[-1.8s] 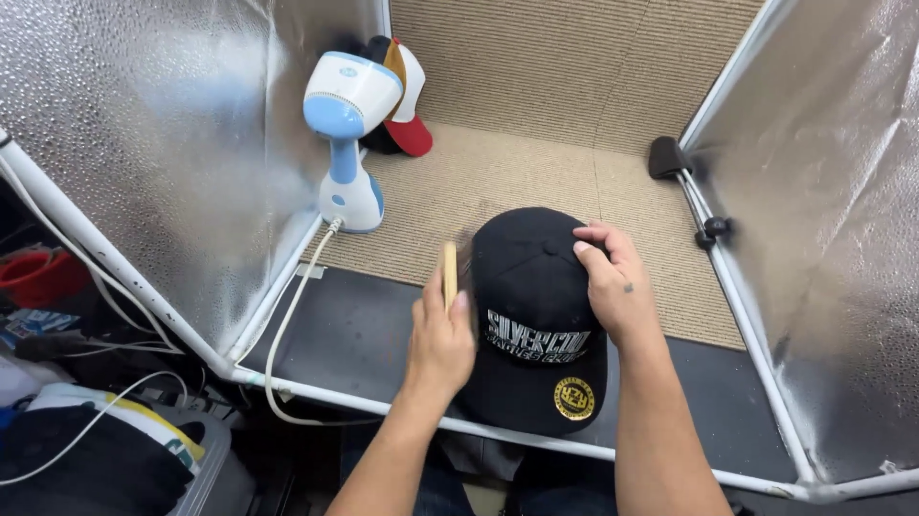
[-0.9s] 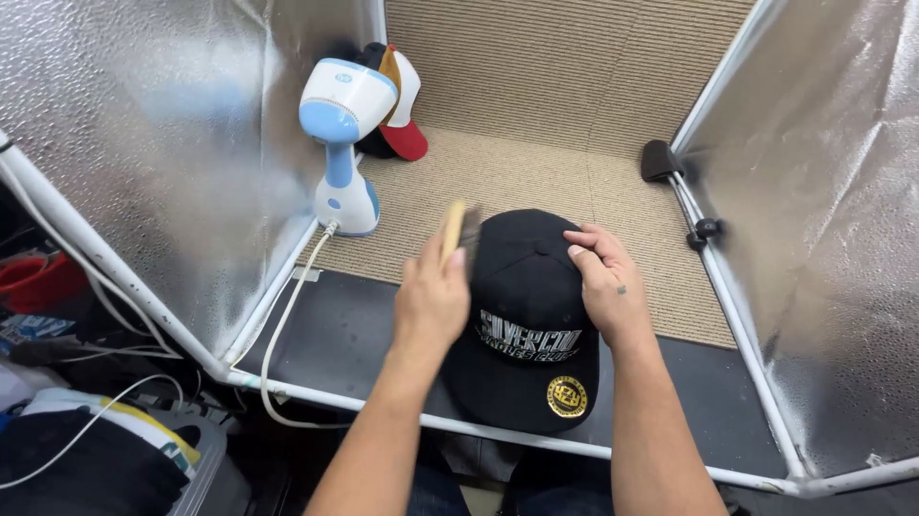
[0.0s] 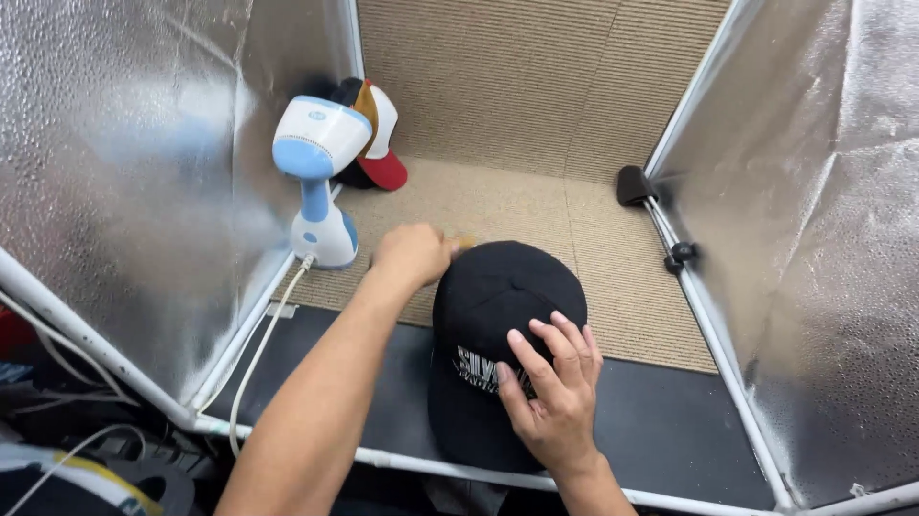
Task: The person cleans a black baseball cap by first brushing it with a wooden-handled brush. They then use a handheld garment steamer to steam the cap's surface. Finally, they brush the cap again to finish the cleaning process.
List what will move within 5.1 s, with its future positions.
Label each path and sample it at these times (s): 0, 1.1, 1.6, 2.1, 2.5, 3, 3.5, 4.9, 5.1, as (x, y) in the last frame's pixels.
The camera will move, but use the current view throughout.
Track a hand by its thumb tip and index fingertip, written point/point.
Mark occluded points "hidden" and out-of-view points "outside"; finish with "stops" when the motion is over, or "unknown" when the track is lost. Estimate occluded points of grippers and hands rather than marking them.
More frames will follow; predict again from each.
wooden-handled brush: (455, 247) (525, 238) (575, 285) (505, 221) (425, 281) (431, 307) (484, 382) (598, 331) (551, 299)
left hand: (460, 244)/(444, 242) (520, 235)/(523, 224) (556, 288)/(574, 264) (497, 243)/(491, 222) (427, 300)/(412, 293) (430, 335)/(406, 296) (482, 419)/(468, 377) (461, 420)/(429, 374) (469, 430)/(422, 390)
right hand: (502, 367)/(511, 338) (502, 366)/(511, 340) (502, 364)/(512, 340) (499, 367)/(512, 337) (499, 373)/(511, 341) (503, 373)/(511, 344) (492, 421)/(488, 365) (592, 307)/(600, 333) (575, 309)/(580, 275)

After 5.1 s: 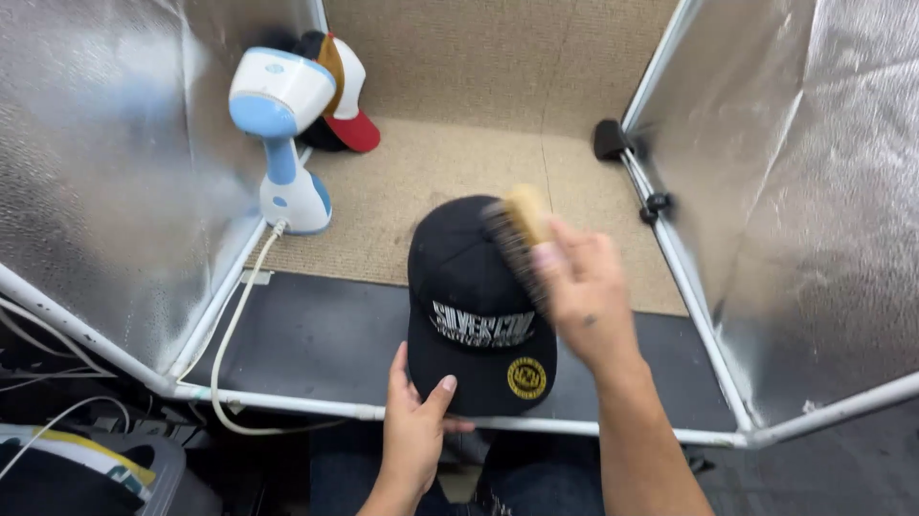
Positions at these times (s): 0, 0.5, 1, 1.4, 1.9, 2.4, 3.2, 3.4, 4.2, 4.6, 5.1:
wooden-handled brush: (523, 244) (550, 252) (553, 282) (617, 301) (574, 325) (610, 306) (607, 254) (464, 365) (589, 284) (607, 277) (450, 296)
left hand: (449, 377)/(403, 344) (455, 388)/(446, 369) (448, 393)/(444, 390) (450, 388)/(448, 381) (450, 385)/(448, 379) (450, 389)/(450, 378) (448, 393)/(445, 385) (448, 382)/(443, 376) (449, 390)/(447, 380) (425, 406)/(427, 417) (470, 336)/(409, 274)
right hand: (546, 251)/(551, 219) (566, 278)/(583, 237) (547, 318)/(587, 275) (630, 328)/(639, 288) (595, 338)/(583, 305) (618, 340)/(631, 290) (597, 283)/(643, 244) (477, 385)/(471, 351) (604, 289)/(602, 277) (591, 300)/(634, 279) (575, 295)/(559, 292)

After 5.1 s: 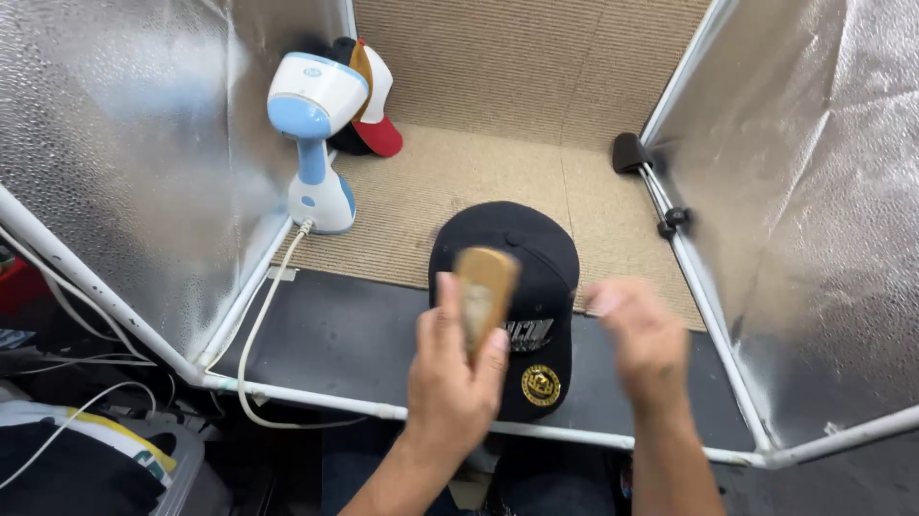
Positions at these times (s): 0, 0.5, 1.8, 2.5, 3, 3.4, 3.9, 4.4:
wooden-handled brush: (481, 298) (402, 266) (531, 380) (452, 309) (419, 328) (449, 355) (524, 371) (550, 393)
left hand: (499, 337)/(442, 274) (417, 284)/(375, 253) (514, 389)/(547, 378) (437, 324)/(449, 295) (403, 347)/(417, 306) (436, 381)/(445, 335) (519, 402)/(513, 362) (553, 428)/(549, 382)
right hand: (602, 303)/(586, 300) (502, 221)/(496, 211) (481, 229)/(482, 200) (482, 231)/(484, 203) (481, 230)/(479, 205) (483, 229)/(481, 204) (487, 229)/(485, 205) (486, 221)/(483, 204)

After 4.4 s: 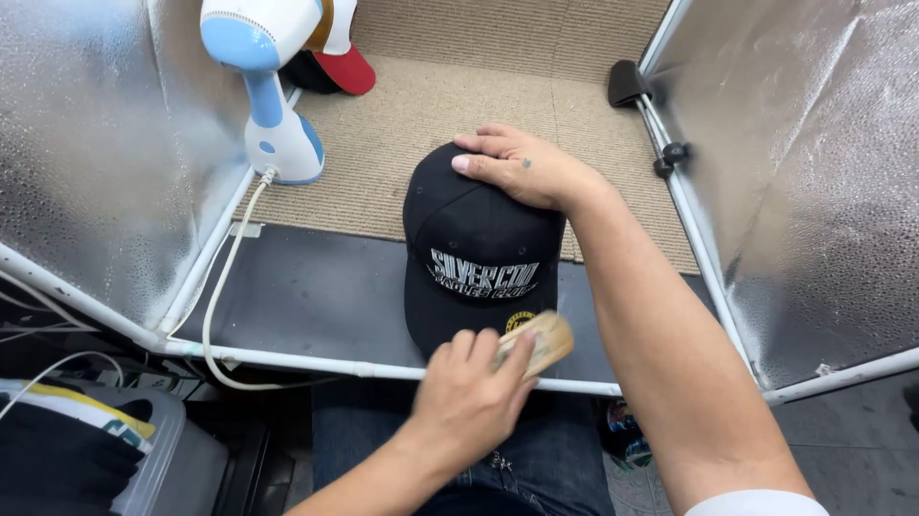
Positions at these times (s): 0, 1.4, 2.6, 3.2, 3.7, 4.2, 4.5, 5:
wooden-handled brush: (531, 345) (380, 272) (383, 191) (373, 189) (425, 152) (377, 202) (376, 191) (479, 133)
left hand: (534, 380)/(529, 334) (355, 281)/(374, 257) (394, 217)/(351, 182) (378, 198)/(353, 185) (435, 182)/(411, 146) (373, 207)/(355, 184) (384, 209)/(365, 195) (476, 156)/(465, 130)
right hand: (456, 159)/(455, 140) (453, 163)/(455, 139) (466, 132)/(460, 142) (486, 116)/(476, 128) (517, 184)/(509, 165) (521, 186)/(511, 166) (522, 184)/(512, 164) (525, 187)/(518, 170)

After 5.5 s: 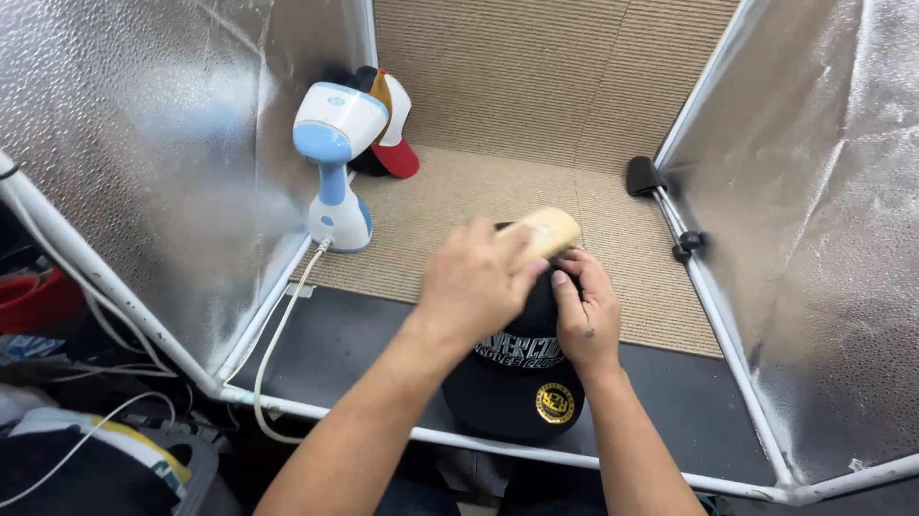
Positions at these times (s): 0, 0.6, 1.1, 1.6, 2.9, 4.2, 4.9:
wooden-handled brush: (537, 238) (540, 317) (578, 393) (538, 379) (468, 300) (435, 286) (434, 252)
left hand: (540, 264)/(526, 234) (541, 360)/(520, 309) (554, 402)/(571, 375) (511, 397)/(517, 356) (464, 335)/(438, 285) (441, 293)/(427, 301) (439, 271)/(412, 253)
right hand: (557, 271)/(554, 261) (523, 230)/(527, 223) (508, 235)/(509, 230) (512, 236)/(511, 228) (505, 241)/(506, 224) (524, 215)/(513, 223) (534, 217)/(524, 218)

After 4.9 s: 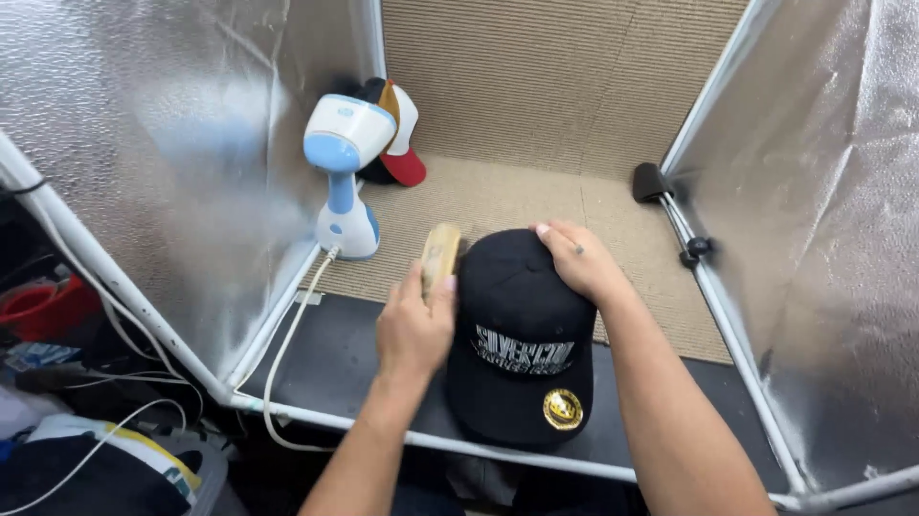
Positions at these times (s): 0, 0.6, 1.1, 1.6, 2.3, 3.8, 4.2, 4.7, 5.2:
wooden-handled brush: (441, 261) (477, 325) (543, 393) (639, 345) (555, 425) (662, 313) (681, 320) stops
black baseball cap with silver lettering: (523, 333) (521, 334) (521, 334) (524, 338) (525, 337) (529, 328) (535, 305) (539, 258) (529, 225)
left hand: (446, 280)/(419, 262) (471, 367)/(453, 309) (446, 394)/(415, 358) (482, 411)/(481, 399) (482, 417)/(483, 402) (472, 414)/(431, 375) (476, 294)/(457, 262) (492, 263)/(472, 239) (363, 184)/(309, 168)
right hand: (541, 225)/(530, 227) (527, 327)/(521, 284) (541, 426)/(565, 373) (640, 369)/(656, 334) (568, 464)/(576, 404) (674, 297)/(673, 306) (594, 262)/(555, 265) (604, 232)/(602, 225) (562, 306)/(575, 257)

